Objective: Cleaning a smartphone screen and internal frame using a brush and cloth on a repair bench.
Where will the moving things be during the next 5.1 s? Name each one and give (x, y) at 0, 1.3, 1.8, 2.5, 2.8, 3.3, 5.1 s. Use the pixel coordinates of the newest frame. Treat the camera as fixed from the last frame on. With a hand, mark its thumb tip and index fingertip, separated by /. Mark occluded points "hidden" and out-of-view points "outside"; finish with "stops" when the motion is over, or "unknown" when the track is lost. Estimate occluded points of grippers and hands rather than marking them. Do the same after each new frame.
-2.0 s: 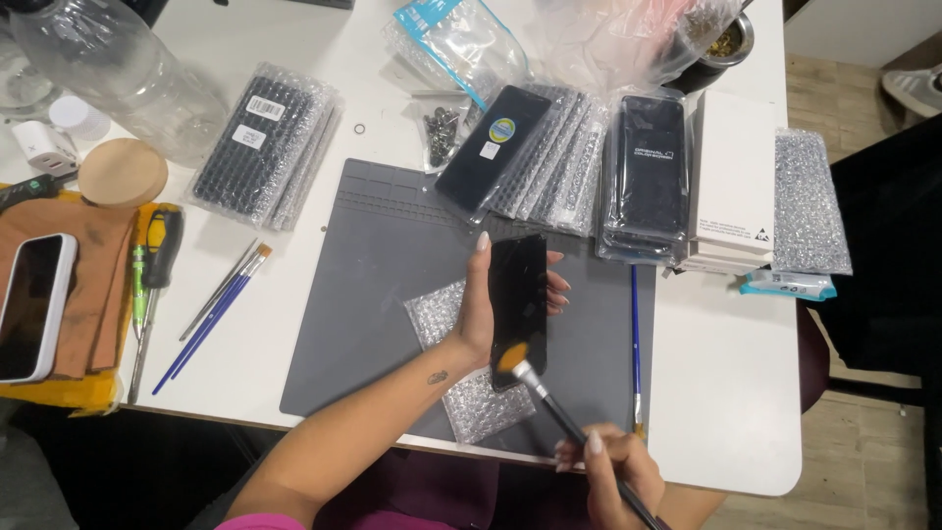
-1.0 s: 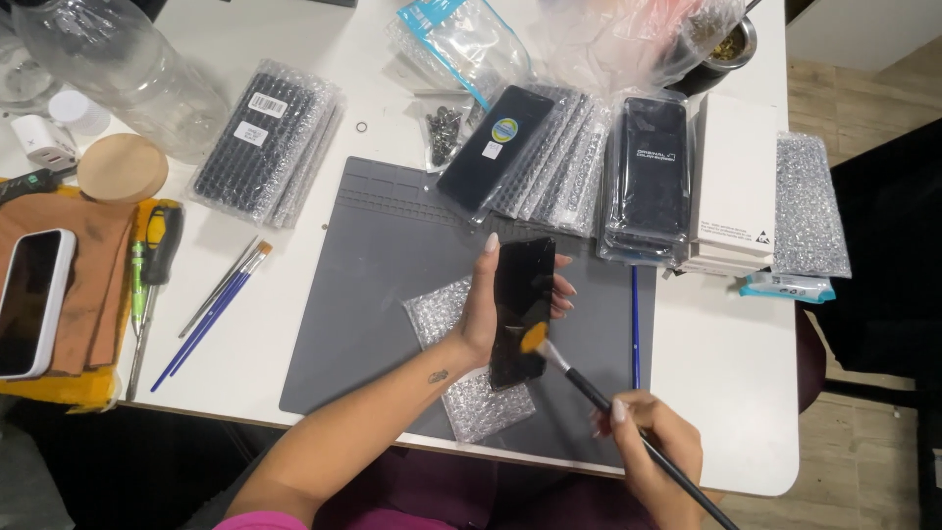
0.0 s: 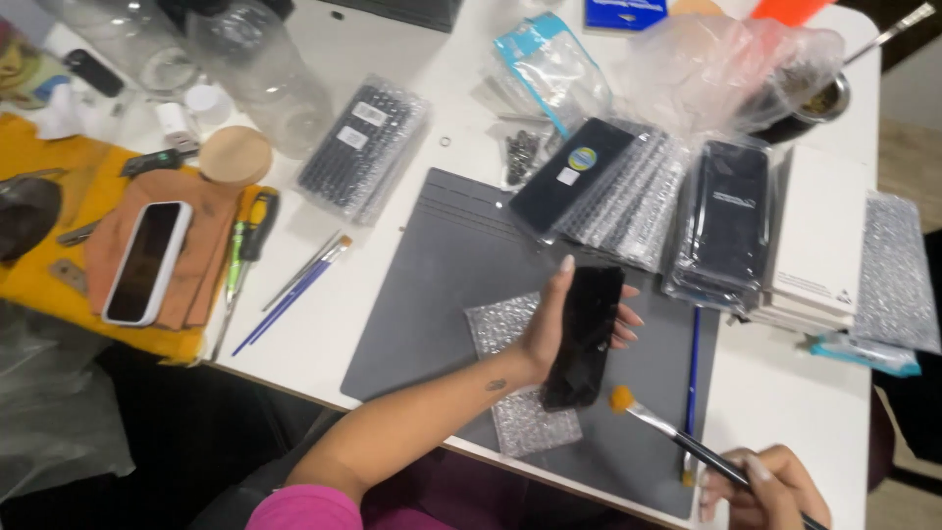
black smartphone: (583, 337) (544, 321) (574, 339) (601, 357) (631, 356) (645, 340) (579, 372)
large black-handled brush: (712, 461) hidden hidden (795, 403) stops
small blue-handled brush: (300, 291) (300, 291) (301, 281) (665, 420) (655, 482) (654, 473) hidden
left hand: (566, 257)/(635, 295) (579, 320)/(610, 312) unknown
right hand: (743, 462)/(737, 495) (450, 321)/(437, 292) (342, 282)/(336, 279) (682, 423)/(662, 412) (629, 456)/(637, 471) (619, 431)/(623, 447) unknown

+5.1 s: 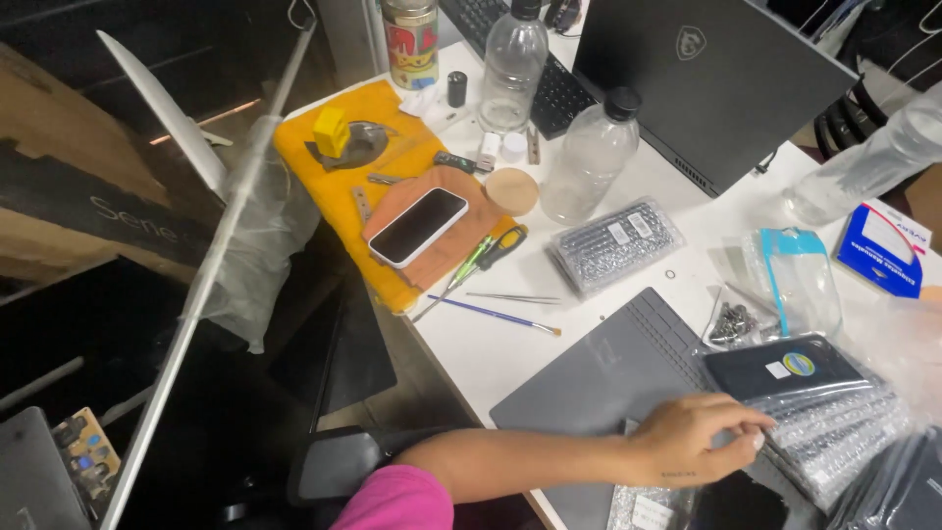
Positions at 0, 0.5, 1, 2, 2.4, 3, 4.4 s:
black smartphone: (736, 505) (736, 505) (736, 505) outside outside outside outside
round beige sponge pad: (511, 191) (522, 185) (518, 192) outside outside outside outside
left hand: (752, 443)/(772, 427) (525, 210)/(527, 205) (539, 207)/(529, 202) outside outside/(695, 503) outside/(695, 509) outside/(658, 499)

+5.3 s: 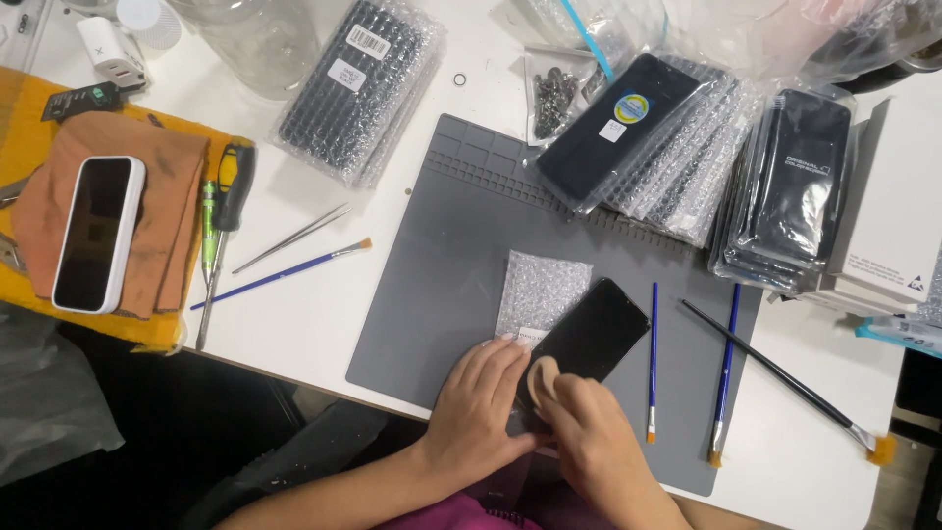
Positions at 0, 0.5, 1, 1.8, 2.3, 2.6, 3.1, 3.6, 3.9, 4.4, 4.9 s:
round beige sponge pad: (543, 380) (602, 376) (547, 410) (538, 413) (542, 365) (530, 382) (540, 424) (577, 361) (545, 361) (553, 364) (603, 365)
left hand: (558, 433)/(526, 356) (559, 429)/(528, 357) (559, 433)/(525, 351) (533, 409)/(524, 353) (515, 399)/(524, 352) (517, 389)/(527, 355) (556, 432)/(527, 351) (560, 425)/(525, 351) (556, 426)/(524, 351) (556, 425)/(523, 353) (556, 432)/(526, 354)
right hand: (550, 402)/(537, 379) (568, 405)/(594, 359) (552, 439)/(541, 408) (551, 441)/(528, 415) (538, 381)/(532, 361) (538, 406)/(521, 424) (564, 454)/(541, 430) (563, 386)/(579, 339) (540, 387)/(544, 345) (548, 361)/(563, 354) (544, 424)/(597, 349)

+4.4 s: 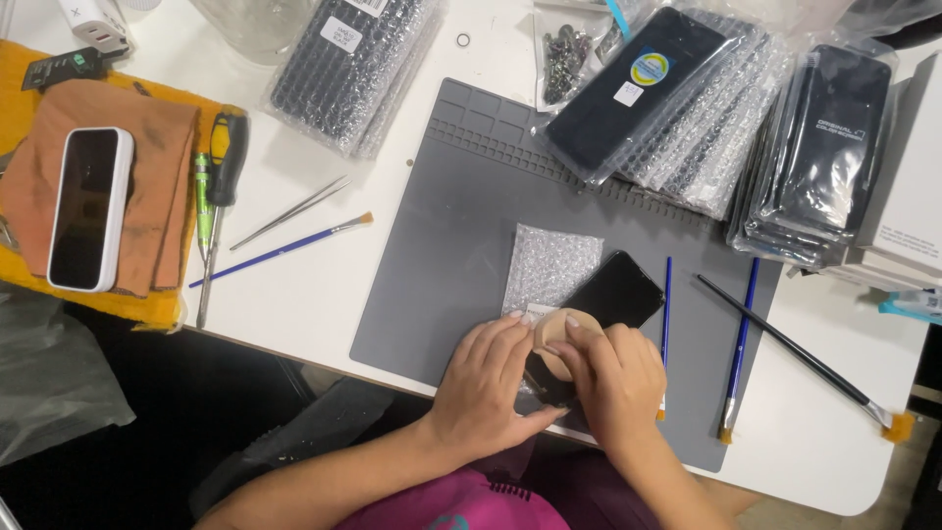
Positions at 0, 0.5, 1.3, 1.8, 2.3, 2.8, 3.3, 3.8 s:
black smartphone: (599, 317) (589, 328) (585, 338) (592, 341) (586, 342) (588, 346) (595, 333) (597, 347)
round beige sponge pad: (565, 342) (618, 343) (626, 340) (674, 301) (602, 314) (588, 318) (586, 367) (562, 411)
right hand: (560, 338)/(575, 331) (556, 402)/(612, 327) (627, 346)/(645, 312) (668, 316)/(669, 291) (615, 329)/(600, 308) (601, 335)/(599, 303) (598, 390)/(578, 358) (548, 438)/(535, 424)

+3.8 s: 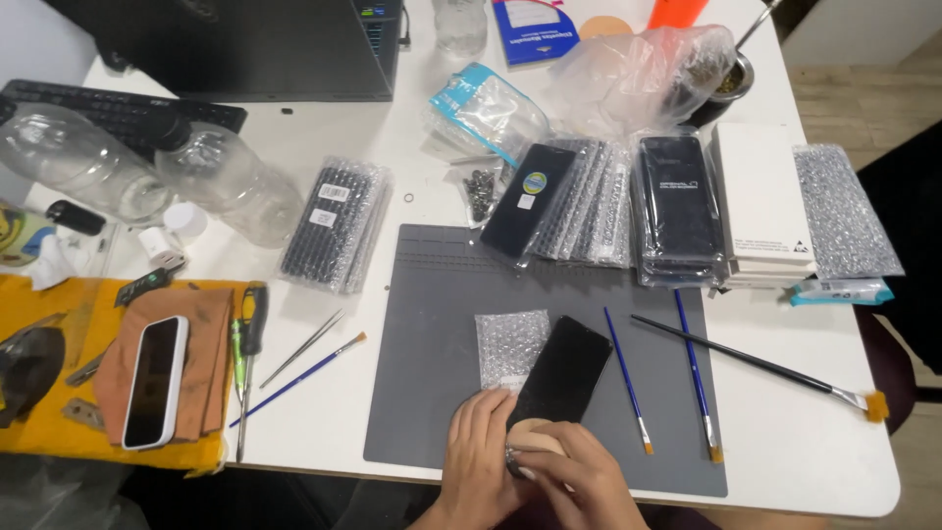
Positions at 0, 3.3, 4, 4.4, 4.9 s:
black smartphone: (558, 386) (619, 361) (626, 414) stops
small blue-handled brush: (629, 381) (639, 394) (670, 436) (664, 432) (683, 430)
round beige sponge pad: (536, 442) (403, 273) stops
left hand: (546, 455)/(514, 397) (602, 319)/(659, 332) (604, 325)/(672, 353) (600, 323)/(666, 349) (603, 326)/(664, 351)
right hand: (528, 467)/(515, 457) (632, 389)/(632, 402) (645, 411)/(640, 429) (645, 408)/(642, 425) (648, 406)/(646, 423)

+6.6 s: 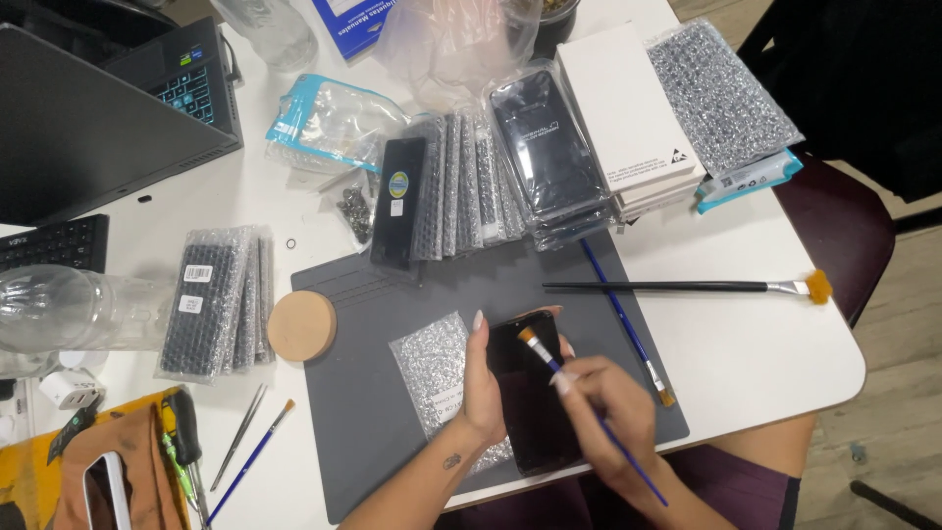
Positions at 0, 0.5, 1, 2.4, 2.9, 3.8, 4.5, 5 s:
black smartphone: (533, 392) (531, 389) (530, 389) (535, 391) (530, 387) (521, 382) (516, 376) (512, 371)
small blue-handled brush: (592, 415) (595, 431) (581, 421) (631, 417) (602, 433) (591, 464) (604, 475) (612, 495)
left hand: (480, 313)/(559, 315) (475, 311)/(554, 313) (476, 312)/(555, 315) (477, 308)/(562, 317) (473, 307)/(555, 313) (464, 304)/(544, 306) (454, 306)/(530, 301) (447, 307)/(522, 300)
right hand: (567, 380)/(577, 400) (572, 394)/(579, 413) (558, 385)/(564, 402) (596, 388)/(597, 400) (563, 412)/(575, 431) (564, 430)/(579, 447) (575, 448)/(590, 466) (585, 472)/(596, 490)

